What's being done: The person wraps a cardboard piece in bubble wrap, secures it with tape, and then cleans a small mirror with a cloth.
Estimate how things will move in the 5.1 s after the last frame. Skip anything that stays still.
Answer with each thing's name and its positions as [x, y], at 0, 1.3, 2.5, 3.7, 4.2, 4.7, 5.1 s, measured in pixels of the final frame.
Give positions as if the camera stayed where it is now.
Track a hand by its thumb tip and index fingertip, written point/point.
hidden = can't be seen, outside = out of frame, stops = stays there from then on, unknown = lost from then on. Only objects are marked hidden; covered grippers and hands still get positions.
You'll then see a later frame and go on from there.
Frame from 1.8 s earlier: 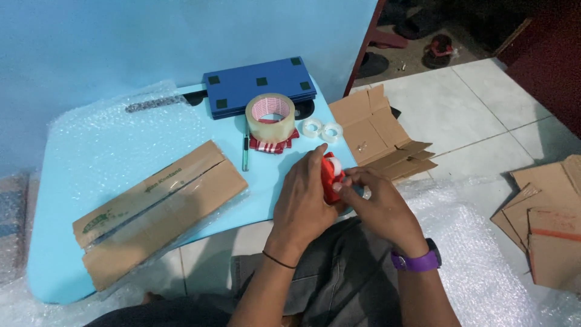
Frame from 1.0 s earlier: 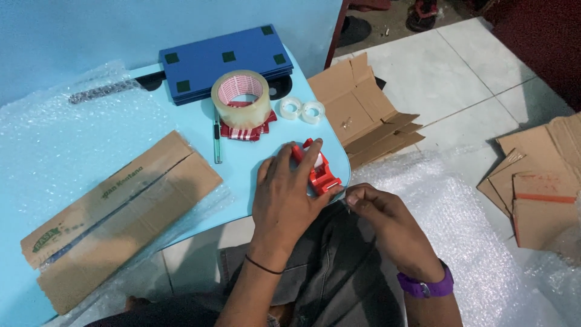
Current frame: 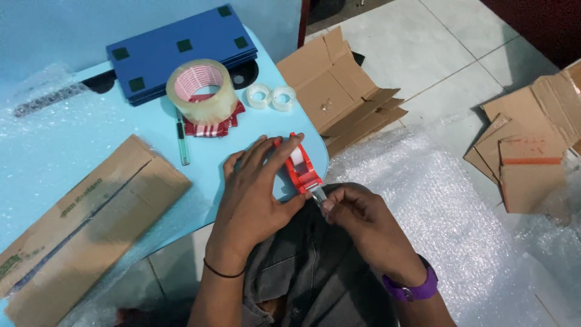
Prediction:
red tape dispenser: [300, 166] [299, 167] [260, 184] stops
folded cardboard piece with green print: [86, 232] [86, 232] [86, 232] [78, 230] [70, 234] [74, 236] [73, 238]
bubble wrap sheet: [50, 159] [50, 159] [50, 159] [61, 165] [61, 162] stops
left hand: [306, 201]/[297, 136] [307, 198]/[299, 138] [232, 318]/[236, 310] [78, 280]/[82, 266] [64, 279]/[65, 261] [68, 273]/[29, 284] [72, 274]/[25, 284]
right hand: [329, 211]/[325, 216] [312, 196]/[313, 201] [304, 262]/[303, 255] [216, 290]/[211, 283] [92, 272]/[99, 257] [86, 248]/[88, 241] [81, 243]/[75, 231]

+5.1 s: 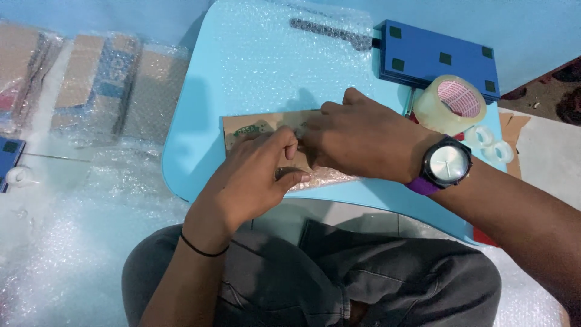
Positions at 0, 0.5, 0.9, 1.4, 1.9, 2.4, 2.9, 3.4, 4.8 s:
folded cardboard piece with green print: [298, 147] [307, 147] [308, 148] [326, 222] [337, 200] [323, 145] [329, 153] [325, 195] [315, 143]
bubble wrap sheet: [292, 80] [296, 76] [299, 78] [311, 137] [318, 122] [322, 119] [323, 126] [314, 164] [316, 139]
left hand: [299, 176]/[281, 161] [298, 177]/[283, 130] [281, 159]/[276, 126] [253, 148]/[256, 124] [246, 143]/[255, 123] [194, 115]/[182, 57] outside unknown
right hand: [320, 159]/[318, 146] [316, 147]/[326, 136] [294, 220]/[300, 157] [332, 269]/[318, 236] [360, 230]/[334, 199] [342, 110]/[329, 103] [304, 193]/[305, 137] [320, 234]/[306, 207] [306, 200]/[293, 163]

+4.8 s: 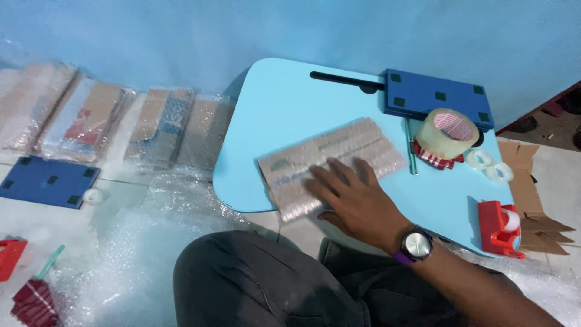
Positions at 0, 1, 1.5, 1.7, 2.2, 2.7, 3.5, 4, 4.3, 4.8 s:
red tape dispenser: [500, 228] [500, 228] [500, 228] [500, 228] [500, 228] [449, 205] [346, 186] stops
folded cardboard piece with green print: [330, 167] [315, 159] [338, 175] [345, 179] [342, 183] [346, 182] [346, 174] stops
bubble wrap sheet: [330, 167] [313, 159] [333, 174] [342, 178] [338, 181] [343, 181] [341, 172] stops
left hand: outside/[215, 309] [301, 188]/[268, 167] [324, 183]/[321, 145] [335, 192]/[337, 154] [335, 195]/[339, 159] [342, 199]/[334, 156] [352, 204]/[345, 177] [347, 204]/[344, 177] [347, 205]/[340, 183] [345, 206]/[338, 186]
right hand: [323, 215]/[311, 182] [305, 160]/[331, 114] [337, 179]/[347, 140] [348, 184]/[349, 142] [512, 264]/[559, 259] [459, 231]/[502, 203] [366, 198]/[369, 187] [384, 180]/[381, 187] [387, 190]/[388, 201] [376, 195]/[379, 202]

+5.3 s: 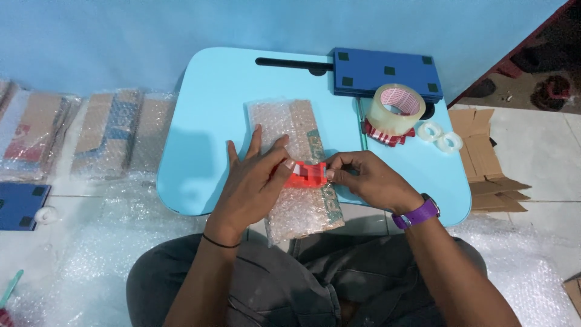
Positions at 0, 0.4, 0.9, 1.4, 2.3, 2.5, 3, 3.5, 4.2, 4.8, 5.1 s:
red tape dispenser: [303, 174] [305, 177] [302, 179] [304, 178] [307, 177] [308, 178] [299, 174] [402, 202] [409, 273] [422, 307] [418, 317]
bubble wrap sheet: [290, 159] [290, 159] [290, 160] [292, 164] [294, 162] [297, 160] [291, 157] [285, 171] stops
left hand: [292, 160]/[287, 179] [291, 161]/[286, 179] [287, 164]/[284, 180] [291, 164]/[284, 183] [293, 164]/[288, 180] [294, 163]/[291, 178] [295, 169]/[287, 148] [338, 227]/[335, 189] [383, 283]/[421, 257] [405, 317]/[435, 301] outside/[434, 306]
right hand: [328, 171]/[332, 184] [330, 177]/[332, 187] [328, 141]/[328, 151] [298, 142]/[317, 149] [286, 146]/[324, 143] [313, 143]/[328, 147] [314, 195]/[317, 153] [414, 225]/[424, 193] [455, 315]/[475, 323] outside outside

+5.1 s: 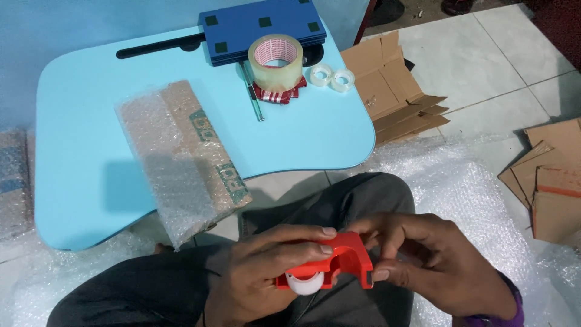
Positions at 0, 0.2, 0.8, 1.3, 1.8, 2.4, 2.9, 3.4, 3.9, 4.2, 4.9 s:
red tape dispenser: [325, 263] [322, 263] [337, 141] [327, 130] stops
folded cardboard piece with green print: [183, 161] [183, 161] [183, 161] [183, 161] [172, 168] [174, 167] [189, 163] [184, 162] [166, 173] [165, 179] [147, 189]
bubble wrap sheet: [177, 163] [177, 163] [177, 163] [177, 163] [165, 171] [169, 170] [184, 166] [179, 164] [161, 175] [161, 181] [147, 189]
left hand: [327, 286]/[322, 251] [327, 289]/[320, 250] [343, 159]/[333, 130] [163, 209]/[133, 176] [171, 220]/[141, 189] [173, 217]/[144, 186] [176, 227]/[139, 197] [172, 225]/[138, 194] [120, 215]/[105, 186] [55, 231]/[29, 202] [98, 198]/[72, 167]
right hand: [376, 272]/[392, 269] [366, 261]/[385, 261] [443, 199]/[428, 209] [302, 191]/[304, 200] [162, 181]/[195, 183] [184, 186]/[208, 183] [220, 170]/[259, 170] [236, 156]/[239, 145] [192, 266]/[161, 195] [232, 231]/[190, 193] [218, 148]/[224, 120]

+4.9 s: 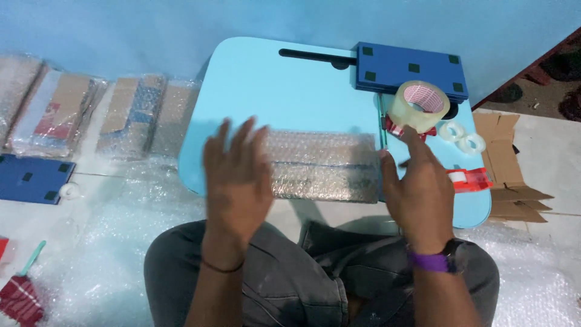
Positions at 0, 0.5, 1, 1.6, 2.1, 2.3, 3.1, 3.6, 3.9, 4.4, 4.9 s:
folded cardboard piece with green print: [309, 166] [317, 161] [305, 144] [333, 174] [329, 167] [338, 174] [294, 133] [317, 138] [310, 153] [309, 153] [300, 181]
bubble wrap sheet: [309, 166] [317, 161] [305, 144] [329, 174] [324, 166] [333, 174] [294, 133] [317, 138] [310, 153] [309, 153] [300, 181]
left hand: [267, 156]/[269, 126] [270, 163]/[263, 133] [268, 183]/[253, 130] [311, 212]/[293, 157] [302, 211]/[294, 163] [290, 219]/[300, 165] [258, 125]/[254, 116] [319, 165]/[315, 134] [313, 167]/[302, 137] [265, 192]/[259, 138] [249, 151]/[224, 126]
right hand: [381, 158]/[391, 137] [300, 204]/[310, 143] [352, 199]/[345, 179] [360, 183]/[360, 156] [381, 214]/[378, 169] [384, 212]/[390, 169] [387, 196]/[380, 173] [361, 204]/[358, 177] [345, 211]/[351, 180] [364, 204]/[365, 172] [371, 169]/[382, 139]

